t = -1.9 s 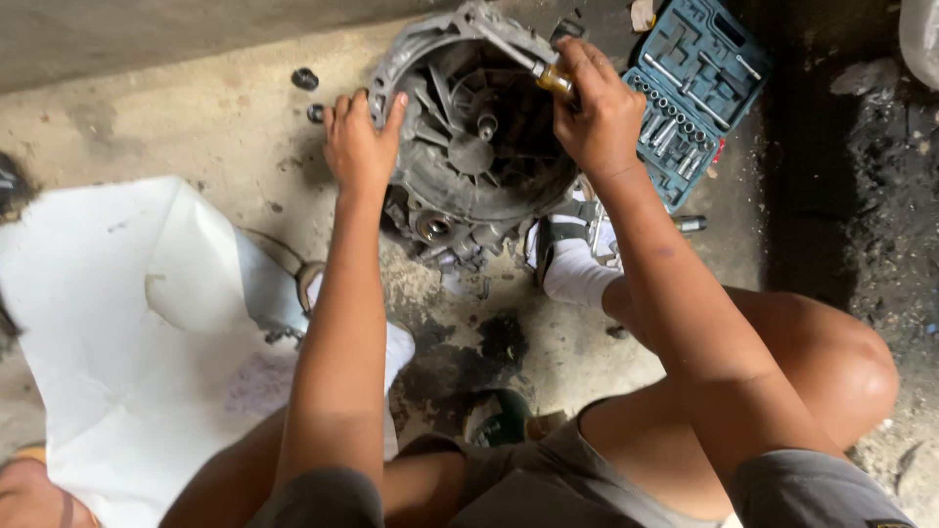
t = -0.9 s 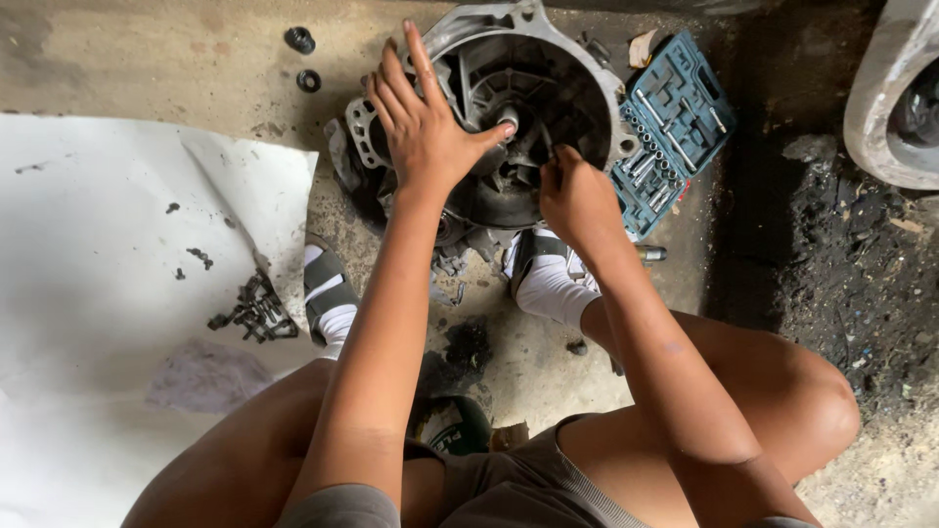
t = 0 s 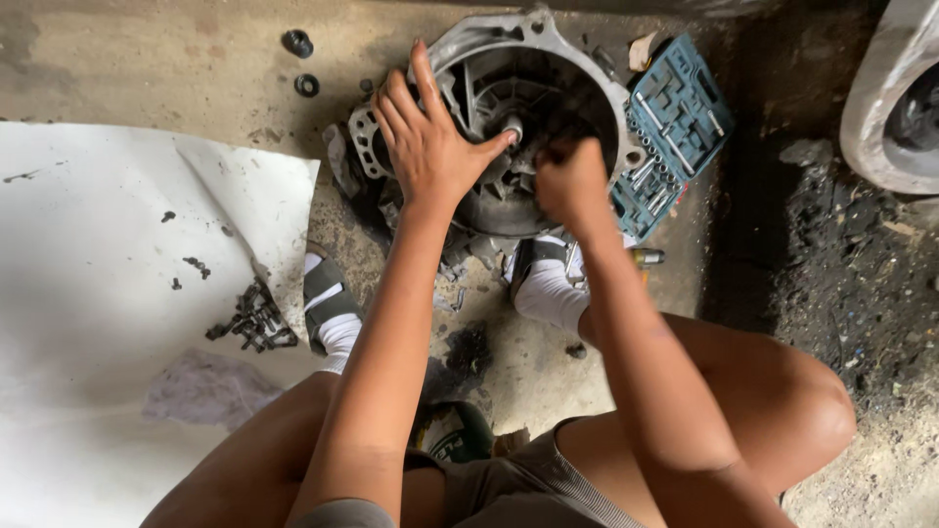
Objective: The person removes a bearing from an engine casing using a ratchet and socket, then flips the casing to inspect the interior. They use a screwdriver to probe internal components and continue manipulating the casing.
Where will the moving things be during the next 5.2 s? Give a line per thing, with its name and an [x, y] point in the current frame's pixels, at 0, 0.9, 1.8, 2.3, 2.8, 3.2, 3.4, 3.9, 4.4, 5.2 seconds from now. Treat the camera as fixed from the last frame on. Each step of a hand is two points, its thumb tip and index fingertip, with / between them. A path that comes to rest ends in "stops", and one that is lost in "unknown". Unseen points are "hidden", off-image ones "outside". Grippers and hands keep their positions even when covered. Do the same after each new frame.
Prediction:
left hand: [510, 133]/[409, 47] [508, 136]/[409, 45] [502, 137]/[407, 44] [499, 135]/[408, 44] [499, 133]/[409, 43] [500, 127]/[409, 40] [499, 124]/[407, 39] [495, 113]/[407, 40] [491, 106]/[403, 47] [479, 111]/[390, 49]
right hand: [544, 147]/[560, 144] [525, 147]/[514, 159] [527, 134]/[511, 143] [522, 137]/[506, 143] [521, 136]/[517, 134] [523, 134]/[521, 135] [516, 134]/[519, 139] [539, 164]/[524, 177] [546, 168]/[533, 163] [536, 148]/[527, 146]

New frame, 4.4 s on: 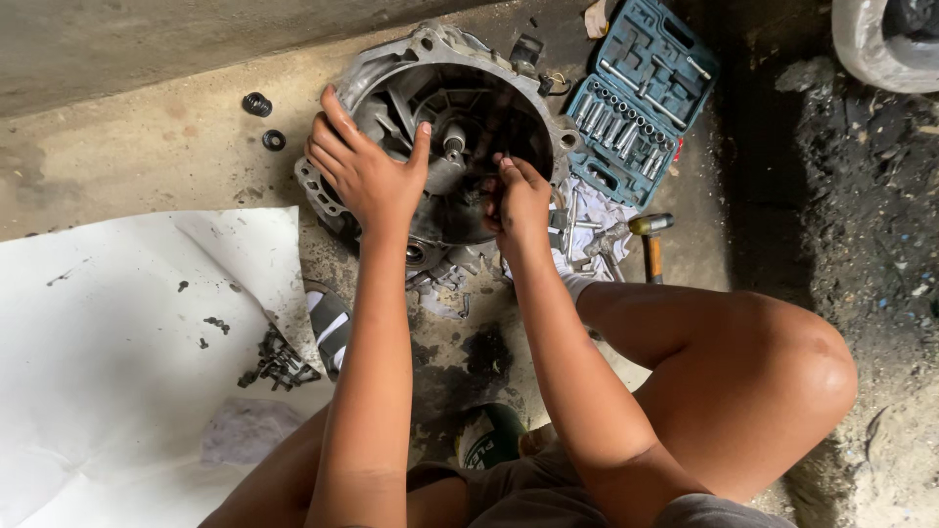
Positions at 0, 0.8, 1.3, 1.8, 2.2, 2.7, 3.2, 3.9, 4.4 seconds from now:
yellow-handled screwdriver: [503, 155] hidden hidden [478, 180] [483, 176] [491, 162] [487, 166] stops
left hand: [428, 118]/[325, 87] [420, 125]/[314, 93] [412, 125]/[312, 97] [404, 129]/[307, 104] [401, 127]/[307, 101] [402, 127]/[306, 104] [405, 130]/[308, 111] [398, 128]/[305, 113] [395, 128]/[308, 113]
right hand: [506, 162]/[493, 160] [490, 145]/[481, 145] [483, 150]/[470, 157] [474, 172]/[480, 169] [476, 167]/[472, 171] [492, 165]/[474, 167] [482, 165]/[468, 173] [479, 172]/[464, 175] [476, 174]/[472, 172]

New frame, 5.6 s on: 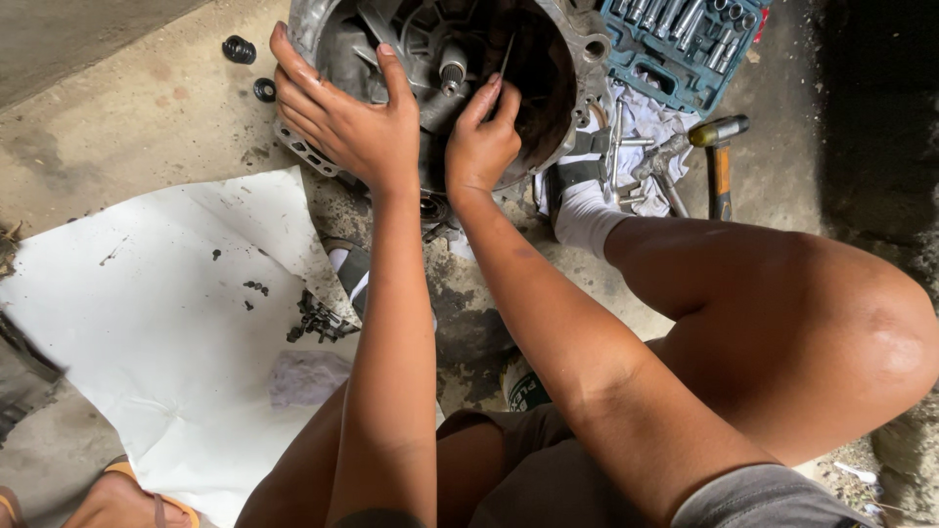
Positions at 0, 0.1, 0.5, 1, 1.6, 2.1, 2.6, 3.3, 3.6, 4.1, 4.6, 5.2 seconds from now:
grey metal gearbox casing: [443, 81] [442, 82] [442, 79] [440, 78] [440, 82] [441, 86] [445, 94] [447, 92] [447, 95] [443, 84] [420, 85] [450, 82]
yellow-handled screwdriver: [502, 72] [503, 72] [503, 69] [504, 69] [512, 81] [503, 152] [488, 148] [481, 106] [478, 103] [477, 104] [454, 105] [479, 104]
left hand: [379, 32]/[263, 18] [379, 31]/[263, 18] [378, 31]/[262, 14] [378, 30]/[262, 10] [377, 34]/[262, 7] [366, 39]/[262, 23] [348, 41]/[274, 22] [376, 55]/[320, 40] [379, 52]/[318, 38] [380, 49]/[299, 20] [344, 50]/[251, 10] [383, 43]/[300, 4]
right hand: [498, 53]/[500, 58] [499, 51]/[502, 53] [497, 54]/[500, 58] [500, 46]/[506, 52] [504, 74]/[488, 90] [496, 161]/[496, 158] [487, 171]/[491, 150] [470, 103]/[467, 124] [468, 102]/[480, 120] [469, 105]/[481, 123] [443, 106]/[456, 126] [466, 100]/[475, 117]

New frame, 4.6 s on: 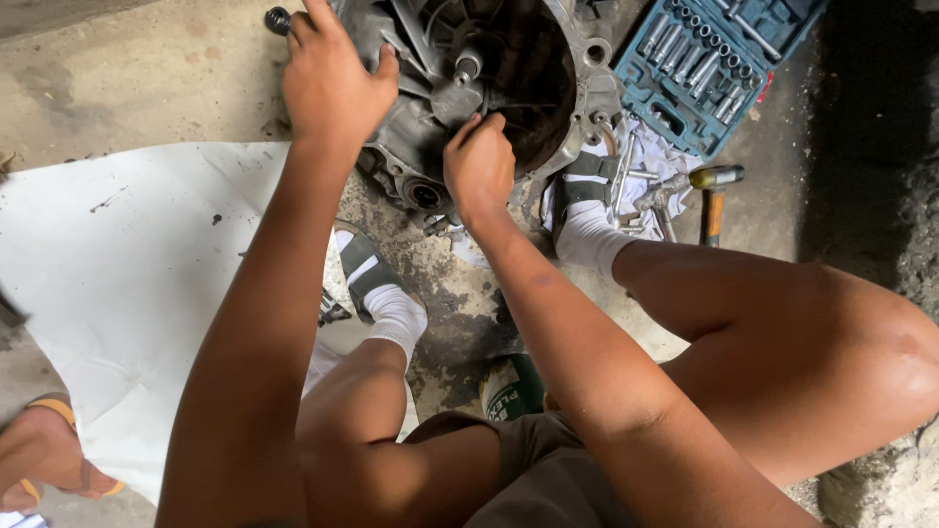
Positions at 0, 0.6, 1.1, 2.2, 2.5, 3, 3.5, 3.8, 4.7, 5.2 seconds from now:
grey metal gearbox casing: [458, 85] [487, 87] [489, 78] [485, 71] [487, 76] [487, 80] [485, 74] [484, 82] stops
yellow-handled screwdriver: [484, 110] [509, 112] [539, 101] [529, 83] [523, 88] [523, 77] [515, 93] [559, 113] [557, 114] [574, 105]
left hand: [391, 40]/outside [431, 39]/outside [480, 37]/outside [436, 32]/outside [437, 36]/outside [432, 43]/[342, 6] [434, 22]/[340, 1] [439, 27]/outside [429, 33]/[346, 13] [426, 22]/[349, 7]
right hand: [475, 109]/[482, 130] [498, 107]/[502, 124] [530, 106]/[526, 118] [520, 79]/[522, 94] [513, 72]/[513, 88] [518, 69]/[501, 98] [519, 98]/[505, 129] [541, 105]/[536, 107] [545, 137]/[568, 103] [565, 120]/[571, 111]

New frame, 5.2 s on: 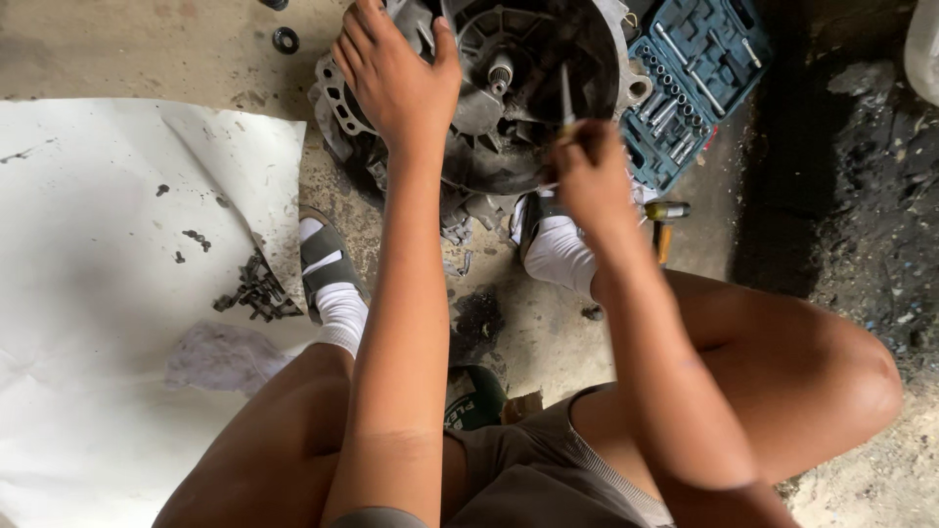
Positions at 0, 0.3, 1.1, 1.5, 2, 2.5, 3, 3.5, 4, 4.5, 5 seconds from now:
grey metal gearbox casing: [481, 88] [486, 89] [473, 77] [522, 41] [508, 65] [560, 51] [465, 64] [460, 63] [461, 80] [477, 84] [486, 73]
yellow-handled screwdriver: [568, 120] [543, 106] [520, 117] [497, 135] [488, 134] [498, 128] [490, 133] [492, 127] [507, 124] [512, 140] [698, 58]
left hand: [436, 19]/outside [434, 29]/outside [371, 36]/[355, 18] outside outside outside [467, 111]/[435, 109] [464, 106]/[428, 109] [464, 88]/[448, 145] [376, 61]/[348, 49] [369, 56]/[339, 61]
right hand: [559, 133]/[563, 126] [535, 100]/[522, 106] [514, 116]/[496, 129] [495, 124]/[485, 133] [491, 115]/[482, 130] [501, 106]/[497, 117] [490, 122]/[474, 138] [490, 121]/[473, 138] [504, 116]/[487, 126] [492, 139]/[493, 150] [624, 80]/[673, 72]

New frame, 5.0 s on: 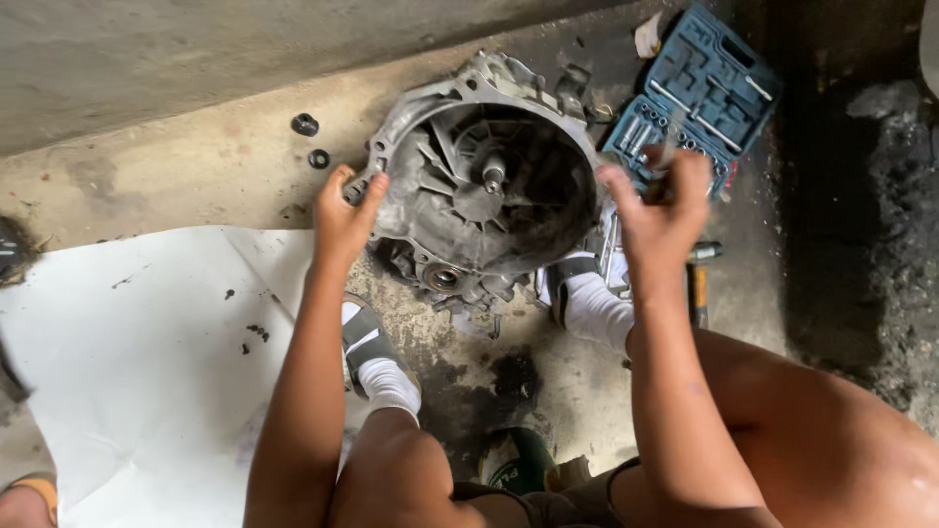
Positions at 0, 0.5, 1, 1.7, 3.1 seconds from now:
grey metal gearbox casing: [481, 179] [520, 187] [493, 182] [566, 131] hidden
yellow-handled screwdriver: [665, 150] [691, 183] [718, 135] [757, 65] hidden
left hand: [385, 173]/[362, 178] [436, 227]/[402, 233] [397, 211]/[363, 201] [488, 107]/[419, 110] unknown
right hand: [601, 175]/[645, 163] [637, 192]/[659, 185] [593, 184]/[627, 177] [674, 73]/[722, 80] unknown

